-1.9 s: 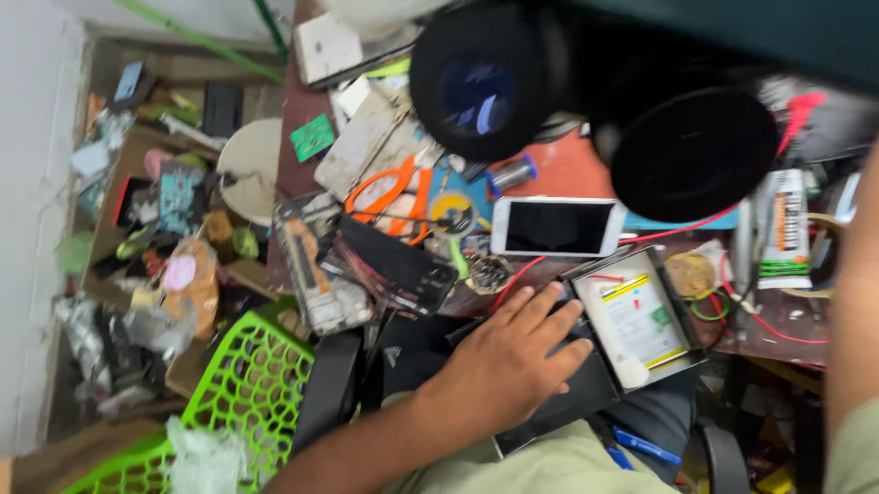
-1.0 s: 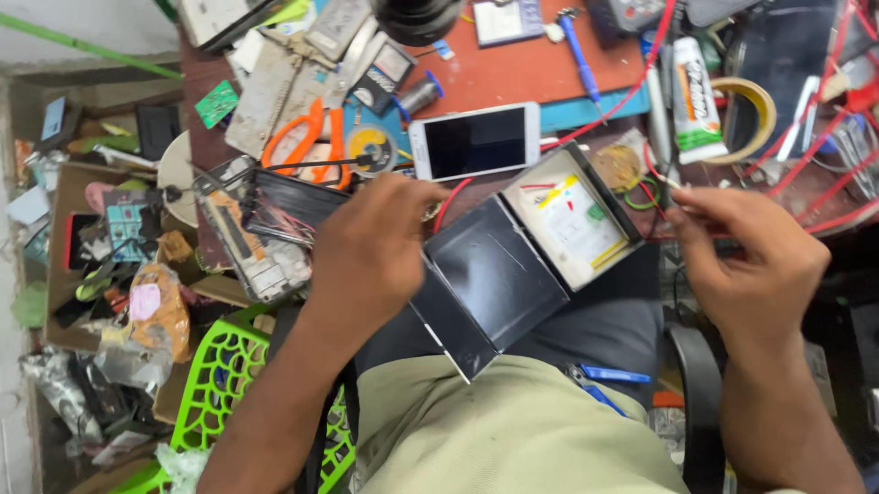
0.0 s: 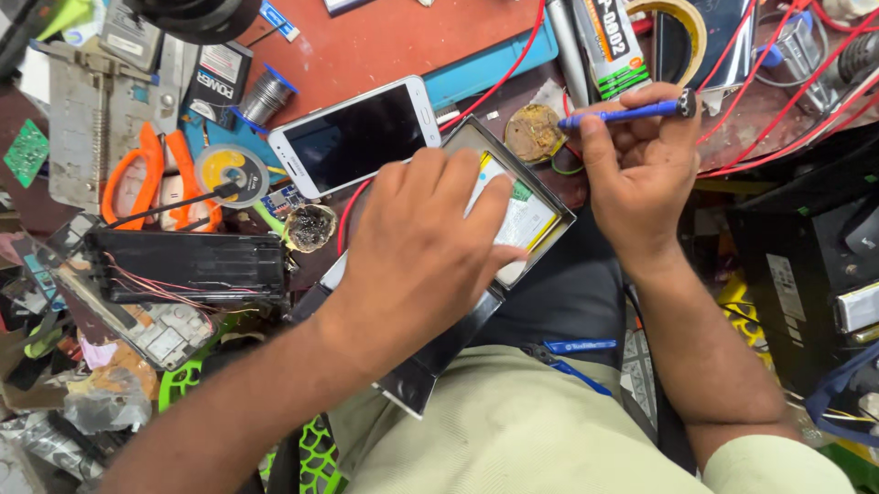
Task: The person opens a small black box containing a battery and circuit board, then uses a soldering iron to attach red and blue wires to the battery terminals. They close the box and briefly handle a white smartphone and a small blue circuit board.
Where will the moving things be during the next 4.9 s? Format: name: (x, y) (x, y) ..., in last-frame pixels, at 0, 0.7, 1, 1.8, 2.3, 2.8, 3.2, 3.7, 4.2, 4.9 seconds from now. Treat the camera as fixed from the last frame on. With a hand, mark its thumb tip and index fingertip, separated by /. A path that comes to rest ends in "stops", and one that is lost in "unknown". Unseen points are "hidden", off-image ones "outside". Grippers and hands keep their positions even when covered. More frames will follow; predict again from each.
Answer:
black earbuds box with battery inside: (492, 263) (492, 263) (492, 263) (492, 263) (474, 258) (473, 255) (472, 256) (474, 259) stops
blue precision screwdriver: (625, 113) (609, 103) (608, 101) (647, 135) (531, 229) (522, 231) (523, 231) (522, 231) (515, 230) (514, 230)
left hand: (510, 255)/(495, 178) (541, 153)/(509, 123) (541, 151)/(510, 124) (467, 245)/(432, 205) (442, 214)/(420, 200) (432, 204)/(418, 205) (430, 203)/(416, 206) (434, 206)/(420, 206) stops
right hand: (592, 117)/(630, 104) (574, 104)/(610, 94) (577, 101)/(615, 92) (604, 140)/(657, 127) (489, 215)/(526, 212) (479, 218)/(517, 220) (485, 214)/(512, 225) stops

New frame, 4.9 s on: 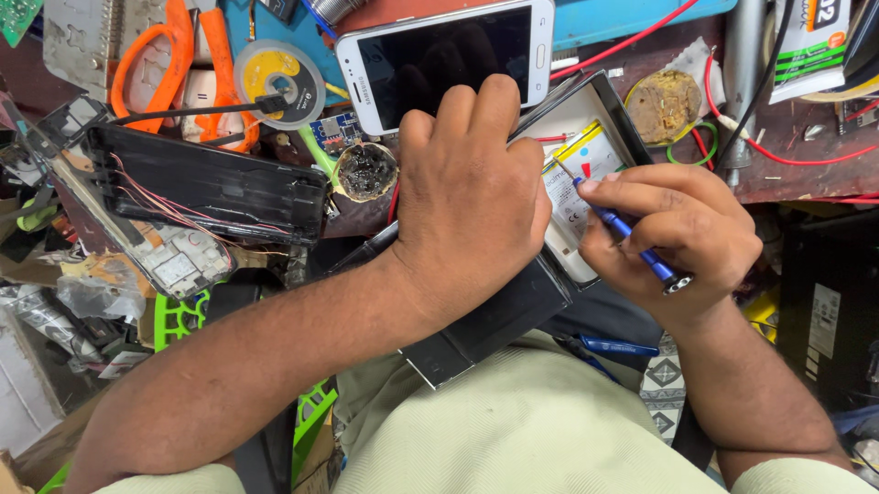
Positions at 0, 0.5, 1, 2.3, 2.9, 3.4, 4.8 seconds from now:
blue precision screwdriver: (625, 231) (623, 232) (803, 150) (814, 142) (626, 193) (616, 201) outside
left hand: (534, 186)/(516, 182) (537, 186)/(517, 180) (536, 181)/(519, 179) (521, 175)/(508, 181) (514, 173)/(502, 183) (518, 171)/(507, 181) (534, 175)/(528, 174)
right hand: (588, 205)/(640, 232) (591, 207)/(641, 236) (745, 130)/(867, 118) (724, 137)/(851, 136) (581, 180)/(679, 194) (577, 186)/(656, 206) outside

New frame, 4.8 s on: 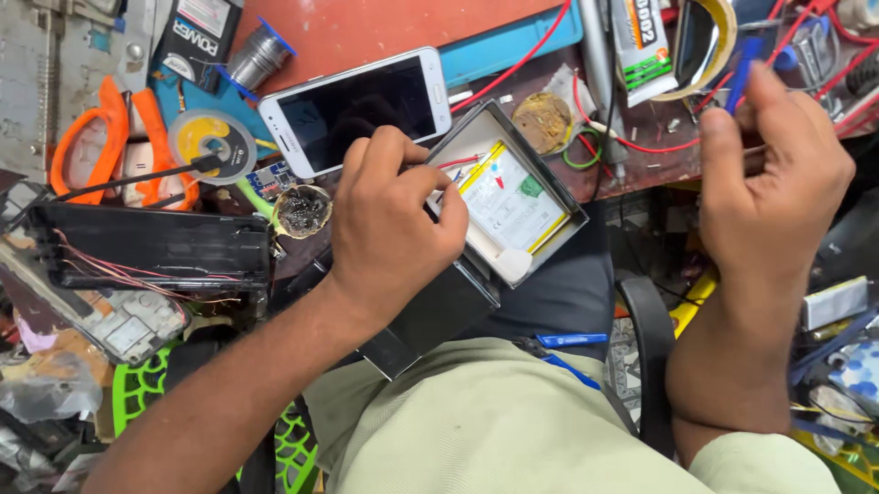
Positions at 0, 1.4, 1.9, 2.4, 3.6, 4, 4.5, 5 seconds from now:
black earbuds box with battery inside: (470, 247) (468, 235) (472, 223) (467, 226) (466, 238) stops
blue precision screwdriver: (742, 75) (649, 49) stops
gray soldering iron: hidden hidden hidden hidden (610, 208) (582, 231) (570, 226) (572, 228)

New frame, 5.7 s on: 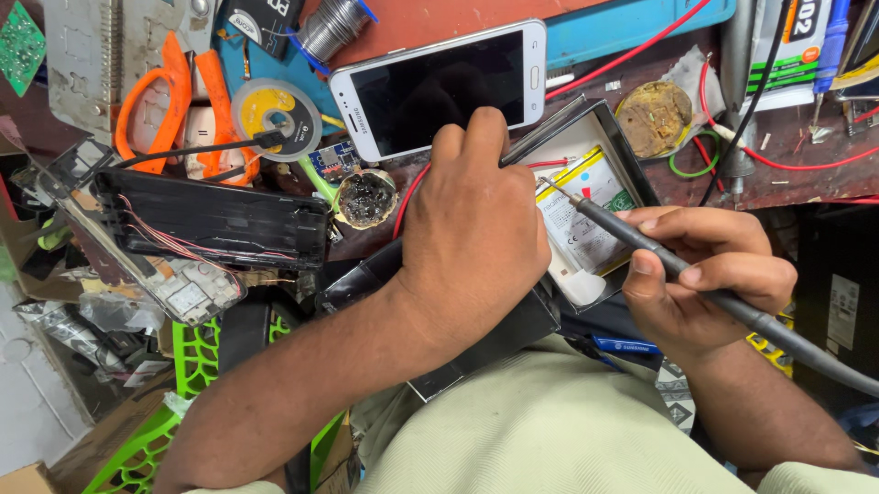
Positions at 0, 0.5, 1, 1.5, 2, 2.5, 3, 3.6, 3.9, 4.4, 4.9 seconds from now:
gray soldering iron: (670, 261) (667, 263) (665, 262) (664, 264) (672, 260) (671, 257) (685, 249) (673, 253) (673, 257) (702, 258) (705, 261)
right hand: (632, 251)/(709, 255) (623, 252)/(706, 256) (622, 249)/(705, 253) (614, 249)/(698, 253) (622, 246)/(711, 248) (612, 239)/(699, 238) (622, 228)/(722, 223) (607, 227)/(704, 222) (611, 229)/(713, 229) (651, 230)/(719, 215) (651, 231)/(723, 214)

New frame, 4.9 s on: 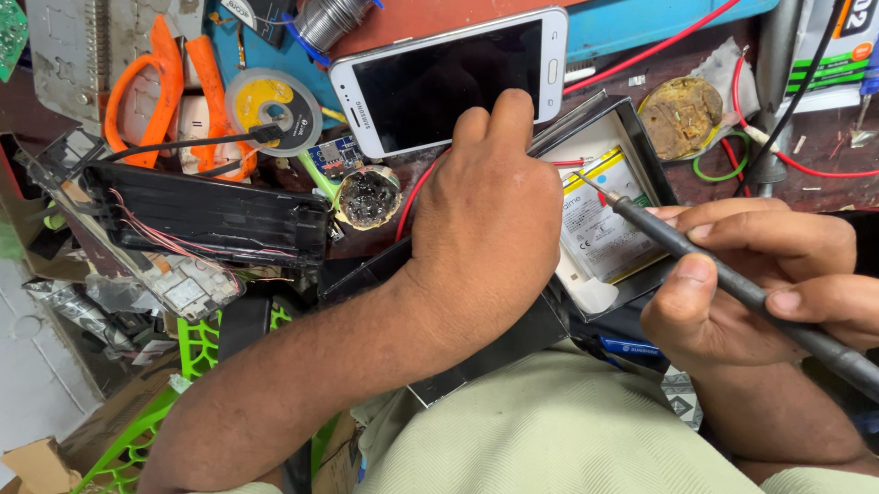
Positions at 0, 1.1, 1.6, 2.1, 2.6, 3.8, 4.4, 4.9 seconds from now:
black earbuds box with battery inside: (560, 258) (520, 259) (520, 259) (519, 265) (512, 262) (514, 263) (511, 266) (530, 272)
gray soldering iron: (731, 280) (838, 284) hidden hidden hidden hidden hidden hidden
left hand: (525, 206)/(513, 204) (418, 329)/(373, 371) (325, 349)/(306, 322) (373, 350)/(322, 328) (382, 344)/(321, 313) (413, 388)/(365, 361) (409, 399)/(366, 366) (457, 443)/(349, 420)
right hand: (673, 245)/(754, 230) (792, 302)/(866, 293) unknown

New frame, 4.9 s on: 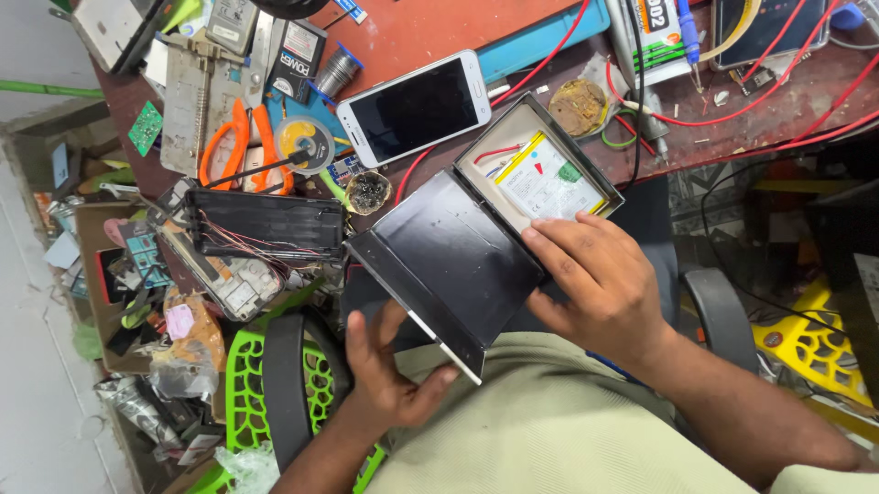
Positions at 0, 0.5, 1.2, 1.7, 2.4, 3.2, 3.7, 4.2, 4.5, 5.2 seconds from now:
black earbuds box with battery inside: (492, 226) (550, 180) (550, 179) (539, 184) (516, 212) (543, 248) (534, 214) (535, 195) (526, 157) (521, 159)
left hand: (452, 368)/(356, 311) (507, 254)/(497, 182) (518, 230)/(505, 113) (517, 232)/(500, 118) (502, 259)/(464, 168) (500, 217)/(501, 206) (471, 208)/(449, 172) (442, 236)/(463, 203) (483, 234)/(492, 213) (482, 240)/(470, 237)
right hand: (535, 281)/(531, 231) (539, 266)/(567, 224) (542, 275)/(715, 154) (535, 271)/(620, 170) (532, 280)/(575, 179) (572, 314)/(555, 216) (554, 290)/(560, 196) (571, 228)/(567, 155) (559, 194)/(573, 134) (501, 237)/(503, 238)

